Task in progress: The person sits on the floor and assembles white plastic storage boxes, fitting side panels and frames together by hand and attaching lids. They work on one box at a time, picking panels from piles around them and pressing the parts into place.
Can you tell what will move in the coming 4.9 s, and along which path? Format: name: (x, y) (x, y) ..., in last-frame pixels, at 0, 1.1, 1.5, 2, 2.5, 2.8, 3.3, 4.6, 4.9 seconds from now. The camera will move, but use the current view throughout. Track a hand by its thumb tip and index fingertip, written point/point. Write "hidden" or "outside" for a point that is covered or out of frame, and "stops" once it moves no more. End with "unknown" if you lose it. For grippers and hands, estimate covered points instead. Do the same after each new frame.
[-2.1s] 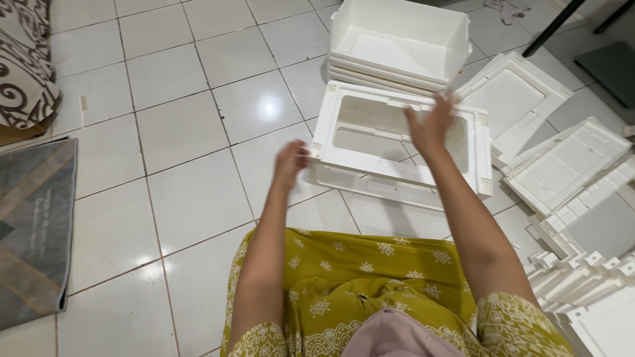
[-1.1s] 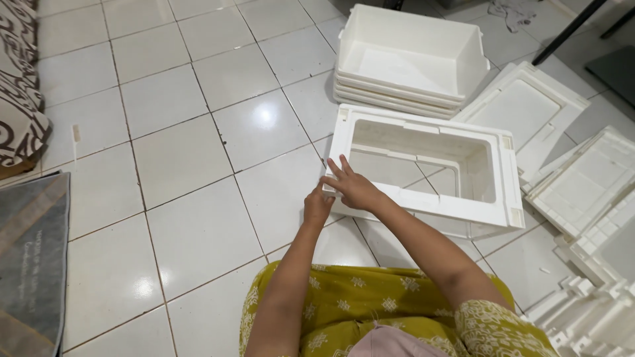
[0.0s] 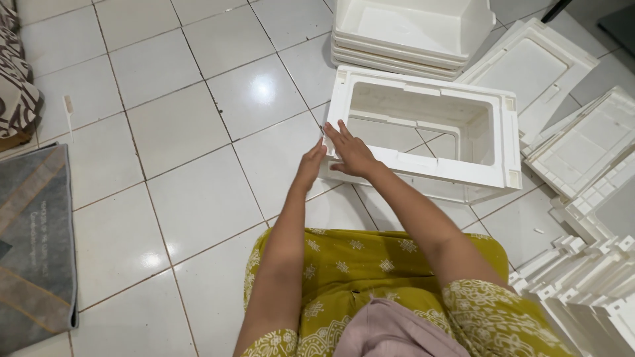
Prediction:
white open-frame storage box: (423, 131) (424, 148) (418, 153) (424, 153) (429, 150) stops
left hand: (325, 150)/(323, 142) (317, 146)/(314, 155) (314, 149)/(305, 152) (342, 147)/(325, 127) (346, 130)/(327, 114) (429, 139)/(419, 118) (505, 177)/(502, 158) (507, 171)/(503, 149) (497, 155)/(487, 132)
right hand: (332, 170)/(326, 129) (507, 184)/(497, 193) (502, 181)/(504, 188) (475, 171)/(497, 156) (527, 178)/(535, 176) (538, 198)/(553, 204) (544, 208)/(564, 215) outside outside

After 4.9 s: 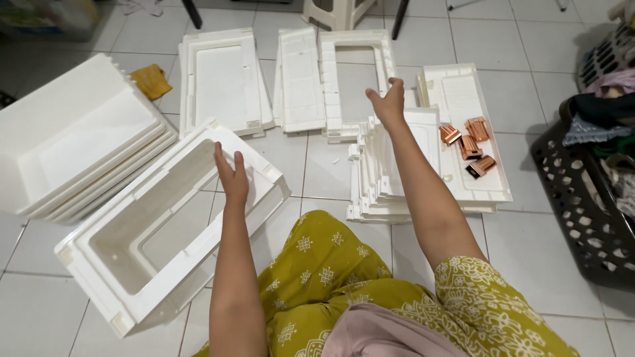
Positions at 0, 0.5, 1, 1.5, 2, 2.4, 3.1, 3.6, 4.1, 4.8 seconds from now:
white open-frame storage box: (171, 226) (171, 226) (171, 226) (171, 226) (193, 228) (172, 238) stops
long white ribbed panel: (301, 79) (301, 79) (301, 79) (295, 73) (232, 59) (163, 105) (100, 179) (140, 172) (146, 163) (146, 162)
left hand: (239, 154)/(219, 143) (222, 159)/(201, 150) (178, 168)/(162, 160) (185, 173)/(170, 166) (193, 171)/(174, 163) (216, 180)/(193, 174) (43, 290)/(36, 281) (51, 259)/(48, 253) (61, 246)/(45, 237) (73, 246)/(53, 238)
right hand: (368, 91)/(391, 80) (321, 119)/(328, 121) (327, 122)/(334, 116) (323, 111)/(330, 108) (303, 112)/(303, 102) (242, 146)/(242, 133) (224, 117)/(238, 98) (233, 112)/(234, 111) (236, 114)/(238, 114) (238, 115)/(239, 113)

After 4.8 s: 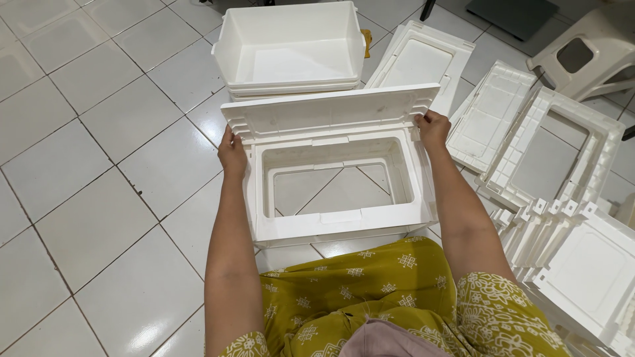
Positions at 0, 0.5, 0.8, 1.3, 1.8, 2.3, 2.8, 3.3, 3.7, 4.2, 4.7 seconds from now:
long white ribbed panel: (331, 111) (328, 111) (330, 110) (335, 114) (335, 111) (323, 115) (293, 121) (296, 115) (292, 116) (296, 116) (298, 115)
short white side panel with tabs: (590, 273) (590, 273) (590, 273) (590, 273) (590, 273) (590, 273) (590, 273) (585, 265) (530, 184) (443, 138) (473, 159)
left hand: (237, 137)/(231, 122) (239, 137)/(229, 119) (239, 138)/(229, 122) (236, 138)/(236, 130) (257, 129)/(236, 107) (368, 119)/(356, 90) (394, 123)/(382, 91) (395, 125)/(389, 90) (396, 125)/(386, 88) (401, 115)/(383, 91) (398, 118)/(384, 90)
right hand: (417, 117)/(418, 115) (415, 118)/(417, 120) (416, 117)/(419, 123) (417, 118)/(422, 121) (419, 118)/(421, 117) (427, 143)/(442, 131) (596, 249)/(616, 249) (614, 265)/(618, 268) (555, 174)/(561, 174) (467, 141)/(470, 143) (477, 137)/(491, 139)

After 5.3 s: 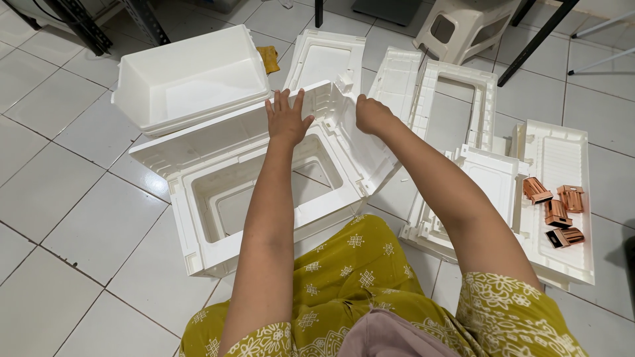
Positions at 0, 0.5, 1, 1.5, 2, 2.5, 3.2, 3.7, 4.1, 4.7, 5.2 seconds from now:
short white side panel with tabs: (362, 139) (362, 137) (354, 127) (332, 126) (319, 129) (330, 139) (362, 124) (362, 131) (355, 136) (348, 139) (357, 141)
left hand: (312, 118)/(301, 91) (314, 120)/(301, 92) (323, 115)/(300, 91) (314, 116)/(304, 94) (308, 114)/(308, 102) (317, 124)/(304, 93) (311, 114)/(289, 91) stops
right hand: (367, 118)/(366, 108) (362, 115)/(366, 106) (369, 110)/(369, 108) (351, 123)/(350, 120) (361, 118)/(388, 110) (362, 119)/(365, 113) (405, 134)/(414, 137) (388, 155)/(397, 155) (369, 169)/(389, 155) (390, 123)/(379, 116) (332, 102)/(328, 86)

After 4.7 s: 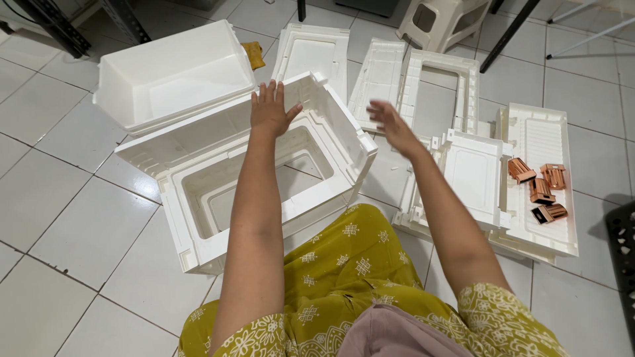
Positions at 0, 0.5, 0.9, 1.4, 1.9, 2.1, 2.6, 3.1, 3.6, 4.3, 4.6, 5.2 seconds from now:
long white ribbed panel: (217, 129) (222, 126) (223, 125) (222, 125) (224, 127) (221, 127) (220, 124) (223, 122) (224, 123) (235, 132) (234, 132) (227, 136)
left hand: (301, 105)/(280, 82) (298, 105)/(282, 82) (299, 108)/(284, 82) (298, 112)/(284, 82) (289, 115)/(273, 86) (285, 114)/(270, 86) (279, 111)/(268, 82) (278, 110)/(270, 82) (274, 114)/(262, 86) (219, 150)/(208, 124) (224, 152)/(202, 125) (228, 140)/(202, 116)
right hand: (380, 109)/(369, 103) (322, 92)/(317, 76) (320, 96)/(314, 74) (311, 102)/(315, 74) (342, 87)/(351, 55) (327, 139)/(327, 118) (323, 86)/(325, 58) (279, 70)/(289, 32) (304, 63)/(311, 50) (355, 135)/(355, 126) (384, 125)/(393, 119) (497, 181)/(504, 181)

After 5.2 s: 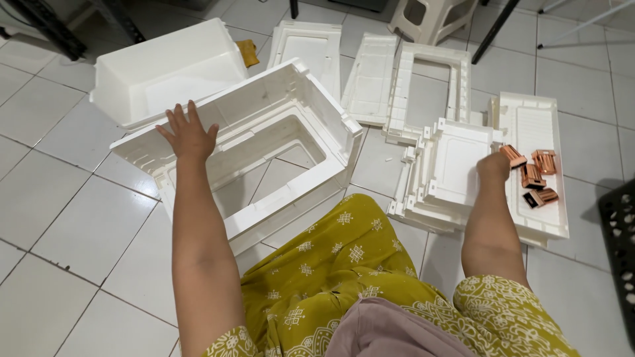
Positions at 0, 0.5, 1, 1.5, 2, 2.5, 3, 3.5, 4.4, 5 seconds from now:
short white side panel with tabs: (463, 166) (459, 96) (303, 93) (191, 152) (127, 208) (145, 197) (155, 189) (149, 191) (146, 185) (160, 184)
left hand: (216, 127)/(189, 103) (219, 119)/(189, 98) (215, 113)/(229, 99) (182, 167)/(177, 153) (123, 217)/(113, 195) (140, 196)/(136, 181) (147, 192)/(143, 176) (139, 194)/(134, 186) (141, 177)/(135, 189) (125, 161)/(97, 163)
right hand: (482, 161)/(490, 162) (484, 89)/(481, 95) (334, 56)/(337, 58) (217, 140)/(218, 139) (195, 192)/(201, 187) (205, 188)/(208, 184) (205, 195)/(209, 190) (206, 198)/(210, 194) (198, 242)/(186, 219) (198, 231)/(192, 215)

